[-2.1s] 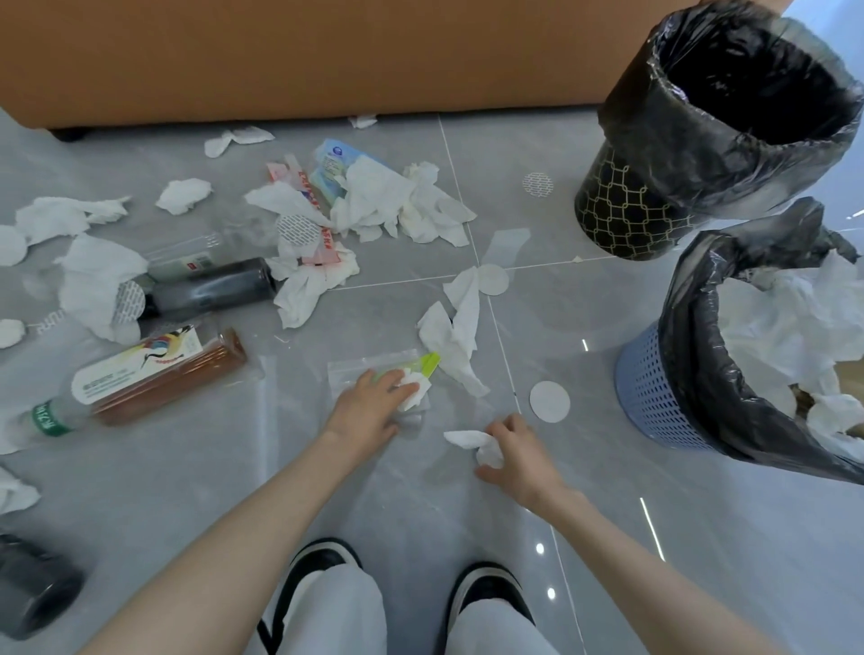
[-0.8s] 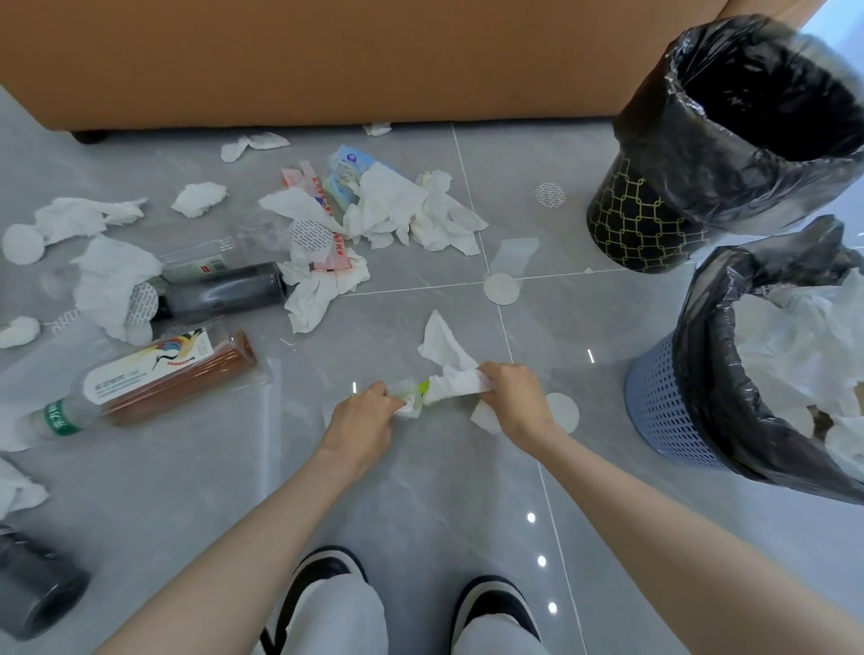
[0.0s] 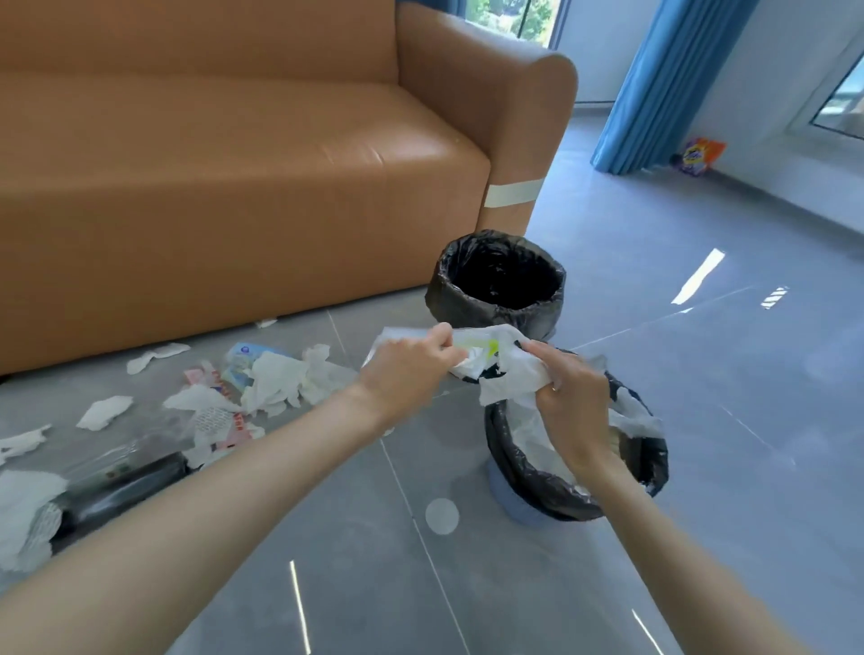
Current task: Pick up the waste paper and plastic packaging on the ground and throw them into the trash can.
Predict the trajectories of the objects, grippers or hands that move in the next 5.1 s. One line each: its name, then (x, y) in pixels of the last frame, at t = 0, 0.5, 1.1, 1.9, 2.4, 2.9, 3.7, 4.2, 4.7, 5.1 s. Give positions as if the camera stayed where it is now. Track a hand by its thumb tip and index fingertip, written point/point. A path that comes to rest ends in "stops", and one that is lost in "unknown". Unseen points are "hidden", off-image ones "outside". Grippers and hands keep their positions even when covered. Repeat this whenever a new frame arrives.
clear plastic bag with green tab: (452, 348) (576, 376) (574, 434) (535, 436) (553, 434) (574, 427) stops
white tissue bunch: (516, 375) (585, 437) hidden hidden hidden hidden hidden hidden hidden hidden
large round white pad: (441, 516) (441, 516) (441, 516) (441, 516) (441, 516) (441, 516) (443, 513) (390, 448) (374, 460) (345, 501)
small round white pad: (383, 421) (383, 421) (383, 421) (383, 421) (383, 421) (383, 421) (383, 421) (383, 421) (360, 460) (341, 499)
left hand: (403, 386)/(434, 373) (549, 382)/(581, 379) (550, 444)/(549, 435) (493, 420)/(505, 394) (491, 411)/(509, 385) (360, 432)/(375, 408) (299, 534)/(307, 501) (310, 513)/(311, 480) (312, 514)/(310, 483) (300, 543)/(299, 522)
right hand: (545, 378)/(524, 339) (606, 467)/(587, 426) (623, 430)/(599, 404) (541, 470)/(529, 447) (550, 443)/(538, 413) (475, 452)/(471, 455) (438, 524)/(450, 490) (386, 443)/(398, 420) (370, 458)/(374, 445) (338, 504)/(346, 476)

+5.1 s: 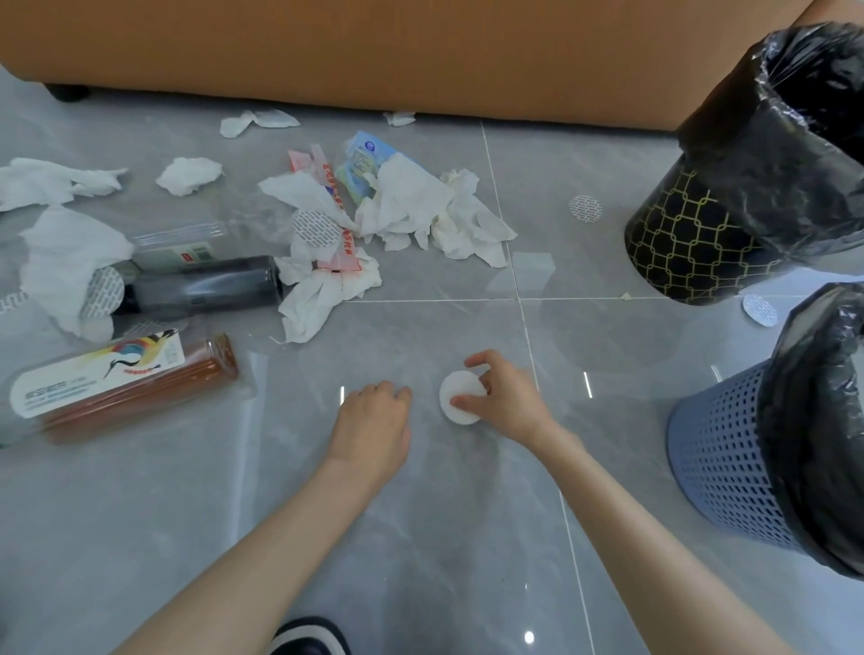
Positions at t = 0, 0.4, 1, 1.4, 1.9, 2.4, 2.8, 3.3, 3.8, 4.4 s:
large round white pad: (462, 397) (464, 402) (447, 373) (451, 387) (452, 337) (461, 332) (445, 338) (429, 344) (682, 199) hidden
small round white pad: (458, 393) (461, 399) (442, 372) (446, 385) (447, 337) (456, 332) (443, 339) (426, 345) (666, 202) hidden
crumpled white tissue: (317, 300) (317, 300) (339, 314) (365, 417) (369, 283) (396, 355) (400, 429) (404, 430) (536, 297) outside
long red and white wrapper: (332, 211) (332, 211) (332, 211) (332, 211) (333, 204) (351, 286) (394, 322) (441, 337) (659, 197) outside
left hand: (398, 431)/(400, 404) (396, 392)/(408, 366) (346, 352)/(345, 325) (374, 409)/(374, 388) (366, 300)/(364, 284) (390, 363)/(392, 355) (398, 427)/(395, 412) (402, 429)/(402, 429) (540, 308)/(537, 292) outside
right hand: (453, 399)/(468, 365) (458, 407)/(484, 377) (452, 365)/(463, 344) (454, 379)/(467, 356) (456, 327)/(468, 309) (464, 324)/(476, 304) (445, 333)/(450, 330) (430, 337)/(438, 328) (685, 190)/(757, 152) outside

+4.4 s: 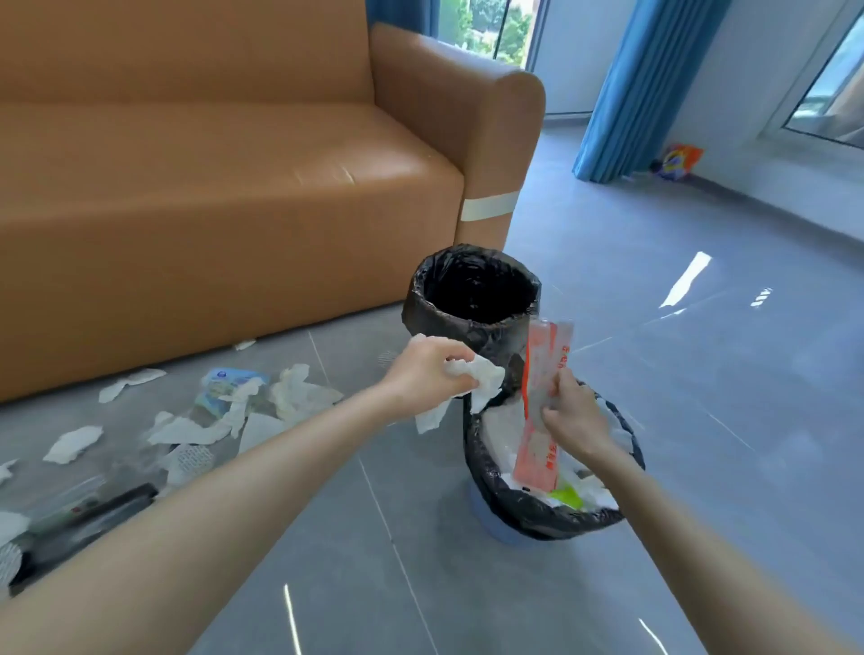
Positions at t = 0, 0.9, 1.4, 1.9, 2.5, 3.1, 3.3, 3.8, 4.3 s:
crumpled white tissue: (473, 375) (516, 433) hidden hidden hidden hidden hidden hidden hidden
long red and white wrapper: (543, 402) (551, 415) (524, 426) (505, 439) (502, 461) (533, 460) (504, 455) stops
small white tissue: hidden (415, 444) (415, 444) (404, 442) (421, 427) (519, 427) hidden hidden hidden
black trash can with gold pattern: (471, 308) (471, 308) (471, 308) (471, 308) (471, 308) (471, 308) (471, 308) (479, 318) (480, 330)
left hand: (477, 379)/(478, 364) (506, 427)/(499, 399) (404, 440)/(407, 432) (404, 469)/(412, 446) (413, 437)/(418, 435) (509, 434)/(508, 413) (482, 417)/(491, 404) (332, 371)/(349, 359) (289, 385)/(304, 373)
right hand: (557, 409)/(555, 399) (566, 440)/(569, 431) (532, 466)/(514, 449) (505, 463)/(501, 479) (500, 486)/(493, 491) (574, 474)/(551, 484) (565, 435)/(542, 429) (456, 352)/(455, 310) (466, 341)/(456, 344)

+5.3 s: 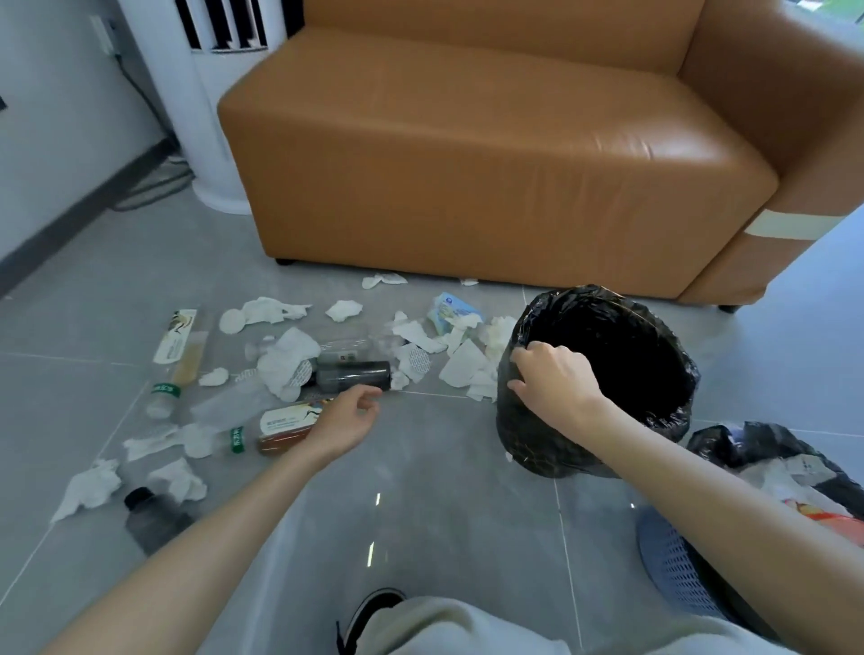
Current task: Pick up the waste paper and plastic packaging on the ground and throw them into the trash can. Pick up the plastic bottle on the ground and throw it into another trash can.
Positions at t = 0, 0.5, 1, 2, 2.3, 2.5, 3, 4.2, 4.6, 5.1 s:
black trash can with gold pattern: (594, 382) (576, 386) stops
bottle of brown tea with white cap: (277, 428) (277, 428) (308, 442) (454, 276) (570, 245) (604, 237) (553, 280) (568, 364) (552, 377) (554, 383)
left hand: (375, 407)/(381, 391) (273, 456)/(262, 406) (292, 469)/(277, 427) (437, 279)/(464, 228) (561, 258)/(629, 133) (679, 216)/(596, 108) (597, 287)/(563, 204) (535, 342)/(537, 305) (523, 349)/(524, 317) (467, 317)/(473, 286)
right hand: (511, 372)/(522, 362) (381, 377)/(373, 368) (397, 391)/(384, 382) (477, 341)/(512, 247) (579, 297)/(625, 257) (598, 303)/(654, 265) (667, 269)/(651, 239) (565, 335)/(584, 331) (543, 381)/(567, 367) (520, 331)/(515, 324)

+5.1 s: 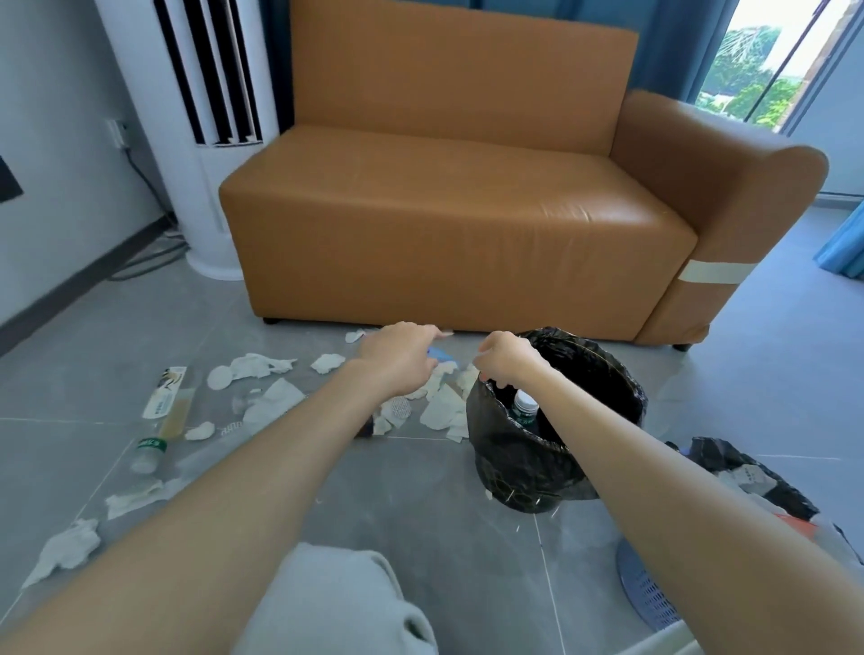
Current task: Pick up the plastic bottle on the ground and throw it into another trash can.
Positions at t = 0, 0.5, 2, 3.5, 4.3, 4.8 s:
dark plastic bottle with black cap: hidden (140, 616) (247, 535) (381, 340) (484, 350) (538, 335)
dark plastic bottle with black cap: (337, 418) (337, 418) (325, 425) (491, 314) (588, 432) (588, 432)
left hand: (436, 349)/(441, 324) (218, 481)/(222, 453) (273, 562)/(229, 558) (418, 367)/(382, 344) (499, 390)/(467, 348) (482, 386)/(456, 343)
right hand: (485, 362)/(481, 358) (360, 412)/(352, 410) (348, 448)/(338, 408) (473, 327)/(509, 303) (524, 294)/(516, 305) (552, 292)/(558, 296)

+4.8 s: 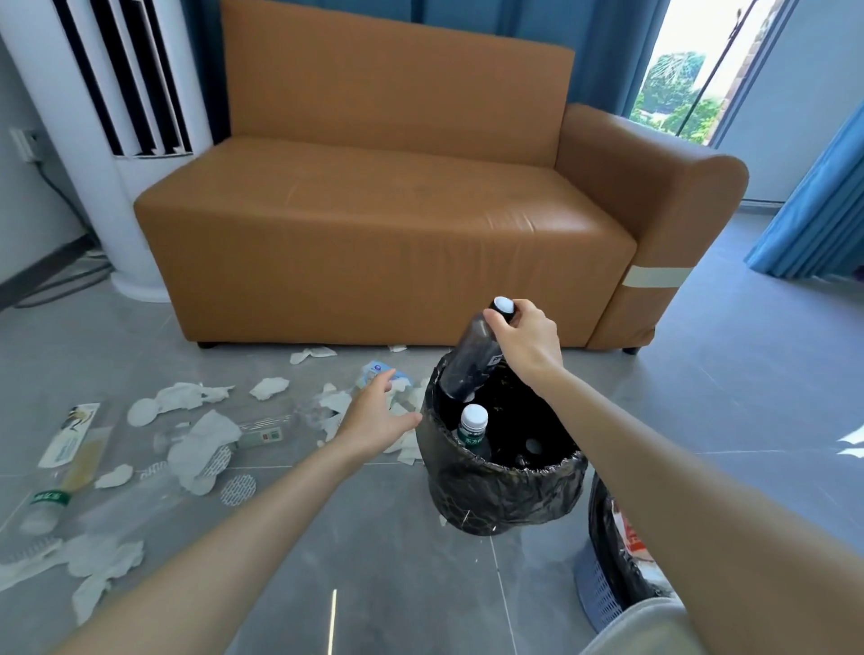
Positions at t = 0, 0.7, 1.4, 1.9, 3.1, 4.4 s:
black trash can with gold pattern: (499, 448) (499, 448) (528, 422) (585, 387) (556, 384) (556, 384)
left hand: (421, 410)/(394, 364) (360, 421)/(351, 393) (348, 410)/(343, 387) (385, 373)/(383, 358) (342, 439)/(344, 419) (344, 410)/(336, 414)
right hand: (490, 307)/(499, 310) (431, 425)/(434, 417) (466, 425)/(460, 407) (507, 389)/(511, 377) (409, 460)/(401, 442) (407, 447)/(413, 444)

